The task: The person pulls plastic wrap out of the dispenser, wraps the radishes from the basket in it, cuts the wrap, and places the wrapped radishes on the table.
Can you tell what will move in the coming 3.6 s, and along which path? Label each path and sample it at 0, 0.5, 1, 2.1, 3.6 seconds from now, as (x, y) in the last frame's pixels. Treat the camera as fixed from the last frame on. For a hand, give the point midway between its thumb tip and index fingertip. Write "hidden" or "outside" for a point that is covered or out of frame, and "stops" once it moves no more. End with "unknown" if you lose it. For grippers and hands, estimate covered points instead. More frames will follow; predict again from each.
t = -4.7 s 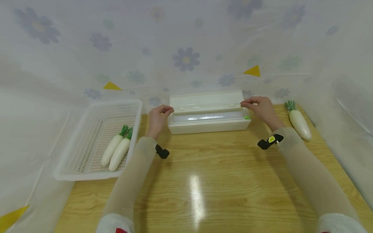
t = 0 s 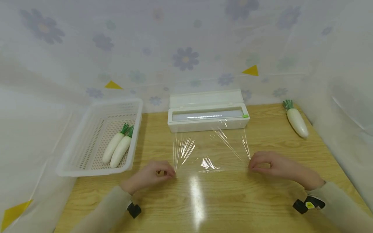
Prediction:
left hand: (175, 178) (177, 180) (179, 176) (175, 161) (119, 139)
right hand: (253, 171) (249, 175) (247, 166) stops

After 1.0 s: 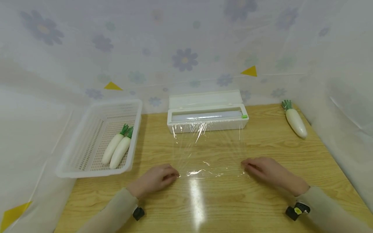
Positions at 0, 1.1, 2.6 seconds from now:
left hand: (179, 177) (175, 161) (118, 140)

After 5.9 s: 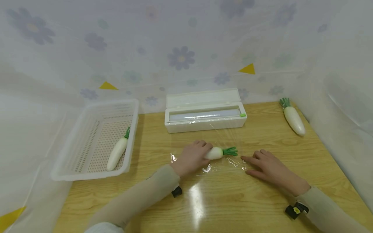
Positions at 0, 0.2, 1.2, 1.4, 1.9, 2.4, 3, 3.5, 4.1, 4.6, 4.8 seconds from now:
white radish with green top: hidden (211, 154) (209, 154) (208, 152) (208, 152) (208, 152) (208, 152) (208, 151) (208, 149) (207, 146) (206, 144)
clear plastic wrap sheet: (210, 148) (210, 148) (208, 148) (207, 148) (207, 145) (208, 143) (208, 141) (208, 141) (207, 139) (207, 136) (207, 136)

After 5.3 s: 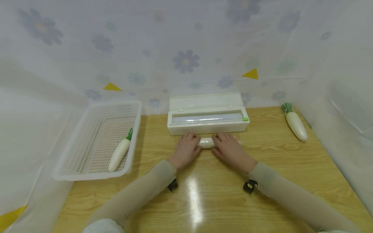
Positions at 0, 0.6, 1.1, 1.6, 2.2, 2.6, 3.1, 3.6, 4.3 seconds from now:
clear plastic wrap sheet: (208, 136) (208, 135) (208, 134) (208, 134) (209, 134) (197, 134) stops
left hand: (203, 143) (202, 140) (203, 139) (203, 139) (205, 139) (221, 131) (242, 121) (249, 120) (245, 120)
right hand: (213, 143) (214, 142) (215, 140) (216, 140) (230, 130) (244, 120) stops

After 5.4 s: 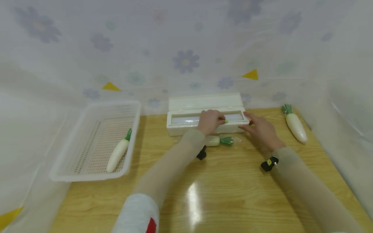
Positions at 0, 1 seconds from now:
small green slide cutter: (226, 121) (187, 124)
left hand: (228, 121) (189, 125)

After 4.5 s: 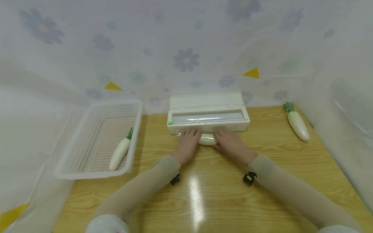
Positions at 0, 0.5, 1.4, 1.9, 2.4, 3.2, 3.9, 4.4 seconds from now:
white radish with green top: (209, 139) (209, 141) (211, 158) (211, 162) (210, 159) (209, 152) (209, 149) (208, 149)
clear plastic wrap sheet: (207, 135) (208, 136) (210, 153) (210, 156) (208, 155) (207, 152) (207, 149) (207, 149)
left hand: (200, 137) (200, 138) (203, 158) (203, 162) (202, 161) (200, 153) (198, 150) (197, 150)
right hand: (216, 141) (216, 143) (218, 158) (219, 163) (219, 159) (219, 152) stops

